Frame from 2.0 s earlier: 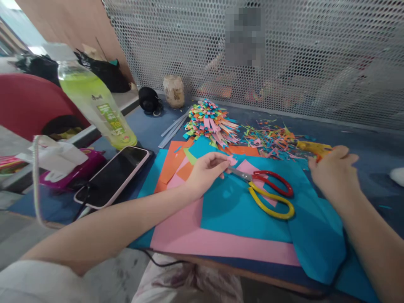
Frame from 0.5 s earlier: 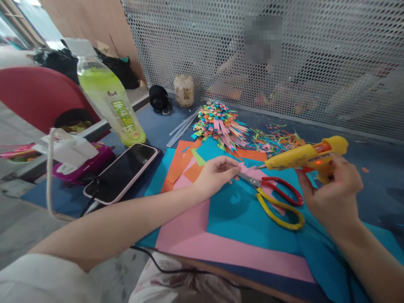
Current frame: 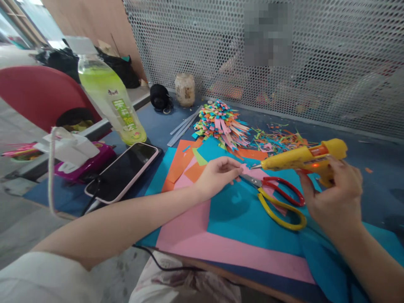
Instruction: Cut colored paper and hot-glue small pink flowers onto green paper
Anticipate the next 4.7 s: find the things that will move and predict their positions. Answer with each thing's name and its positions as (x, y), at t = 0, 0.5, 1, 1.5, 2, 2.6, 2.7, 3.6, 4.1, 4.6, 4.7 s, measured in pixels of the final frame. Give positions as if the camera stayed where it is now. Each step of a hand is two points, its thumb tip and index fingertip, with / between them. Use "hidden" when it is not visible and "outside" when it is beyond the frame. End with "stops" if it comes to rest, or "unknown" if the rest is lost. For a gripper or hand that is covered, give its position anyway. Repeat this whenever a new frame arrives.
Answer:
yellow hot glue gun: (307, 158) (306, 159) (306, 159) (309, 158) (326, 158) (317, 166) (337, 179) stops
small pink paper flower: (244, 168) (244, 168) (244, 169) (244, 169) (245, 169) (249, 172) (251, 176) (256, 186) (259, 195) stops
left hand: (247, 169)/(242, 169) (246, 170)/(242, 170) (247, 169)/(241, 169) (247, 168)/(242, 169) (248, 170)/(243, 169) (252, 174)/(245, 173) (255, 178)/(247, 175) (257, 189)/(254, 187) (258, 196)/(258, 195) (258, 199)/(262, 200) (258, 199)/(262, 200)
right hand: (295, 171)/(314, 154) (297, 171)/(311, 155) (297, 172)/(313, 156) (300, 173)/(322, 154) (315, 168)/(342, 153) (304, 167)/(305, 163) (284, 173)/(279, 172) (267, 193)/(266, 191) (264, 202)/(268, 201) stops

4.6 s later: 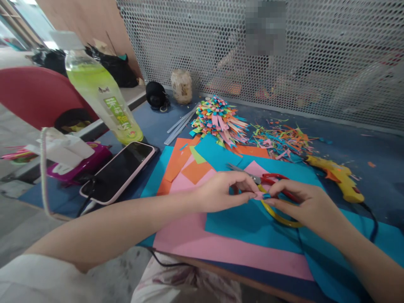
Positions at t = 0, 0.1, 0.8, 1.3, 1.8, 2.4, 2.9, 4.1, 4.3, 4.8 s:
left hand: (256, 196)/(260, 197) (257, 196)/(260, 197) (256, 194)/(258, 194) (259, 196)/(259, 195) (248, 178)/(255, 179) (262, 214)/(260, 218) (256, 186)/(257, 173) (258, 188)/(255, 177) (258, 192)/(256, 179) (262, 193)/(258, 181)
right hand: (263, 200)/(268, 200) (263, 200)/(268, 200) (264, 198)/(267, 198) (265, 197)/(268, 198) (266, 194)/(268, 203) (264, 201)/(268, 205) (266, 201)/(271, 209) stops

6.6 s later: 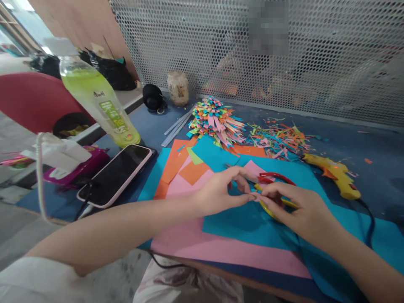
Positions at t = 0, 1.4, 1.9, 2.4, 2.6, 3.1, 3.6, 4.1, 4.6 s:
yellow hot glue gun: (333, 171) (329, 160) (370, 141) (354, 136) (328, 140) (289, 153) stops
small pink paper flower: (255, 196) (241, 186) (240, 189) hidden hidden hidden hidden hidden hidden
left hand: (257, 198)/(254, 180) (239, 186)/(245, 178) (231, 192)/(254, 184) (239, 188)/(247, 180) (240, 189)/(244, 175) (229, 178)/(236, 172) (227, 179)/(241, 169) (226, 184)/(242, 166) (225, 181)/(243, 160)
right hand: (263, 195)/(263, 202) (325, 162)/(368, 158) (348, 155)/(389, 141) (335, 152)/(370, 134) (316, 155)/(343, 138) (285, 169)/(303, 148) (284, 170)/(301, 149) stops

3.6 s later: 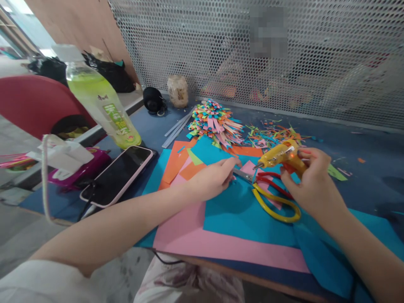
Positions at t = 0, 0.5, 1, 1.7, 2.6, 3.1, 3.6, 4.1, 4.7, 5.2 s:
yellow hot glue gun: (283, 154) (283, 155) (282, 155) (281, 155) (280, 157) (283, 155) (276, 161) (284, 157) (279, 161) (316, 146)
left hand: (226, 178)/(240, 169) (226, 184)/(241, 166) (225, 181)/(242, 160) (235, 185)/(243, 164) (251, 189)/(244, 177) (257, 187)/(242, 166) (243, 170)/(244, 170) (244, 169)/(242, 170) (238, 164)/(240, 163) (236, 160)/(239, 158)
right hand: (281, 170)/(296, 149) (280, 170)/(297, 149) (279, 171)/(295, 150) (279, 171)/(294, 149) (278, 172)/(293, 151) (277, 174)/(297, 152) (274, 175)/(290, 156) (290, 164)/(298, 157) (281, 174)/(291, 157) (312, 156)/(333, 143)

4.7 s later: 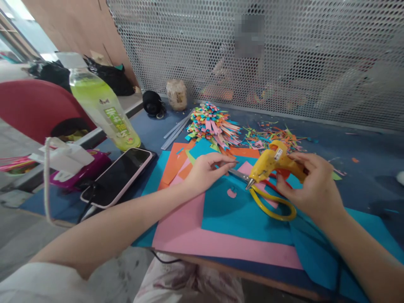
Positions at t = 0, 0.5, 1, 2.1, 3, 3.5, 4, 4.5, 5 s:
yellow hot glue gun: (273, 161) (308, 147) (318, 159) (318, 159) (308, 165) (301, 172) (319, 183) stops
small pink paper flower: (232, 193) (232, 193) (232, 193) (232, 193) (232, 193) (232, 193) (239, 192) (248, 192) (256, 196)
left hand: (235, 164)/(236, 164) (233, 161)/(235, 159) (253, 134)/(261, 135) (246, 146)/(246, 146) (236, 204)/(243, 178) (233, 196)/(239, 179) (231, 184)/(247, 177) (237, 197)/(253, 193) (241, 201)/(257, 197)
right hand: (276, 174)/(285, 157) (306, 157)/(325, 144) (326, 167)/(339, 157) (324, 166)/(342, 155) (316, 176)/(328, 160) (306, 171)/(323, 161) (264, 178)/(262, 170) (262, 203)/(265, 197) (260, 200)/(260, 198)

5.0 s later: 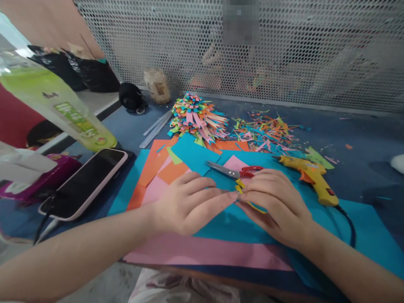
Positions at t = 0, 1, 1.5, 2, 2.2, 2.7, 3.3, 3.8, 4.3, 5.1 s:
small pink paper flower: (237, 195) (240, 196) (241, 196) (240, 197) (240, 196) (229, 192) (228, 192) (234, 198) (239, 204) (240, 206)
left hand: (220, 202)/(234, 198) (224, 205)/(235, 200) (226, 205)/(236, 200) (226, 205)/(236, 199) (225, 203)/(236, 199) (231, 195)/(225, 173) (225, 193)/(227, 176) (220, 202)/(227, 200) (221, 206)/(232, 208) (224, 208)/(232, 209)
right hand: (241, 200)/(239, 199) (240, 201)/(237, 206) (240, 200)/(239, 203) (240, 201)/(237, 206) (240, 201)/(237, 205) (241, 187)/(234, 187) (241, 185)/(235, 189) (236, 199)/(236, 208) (232, 207)/(232, 209) (233, 211)/(233, 211)

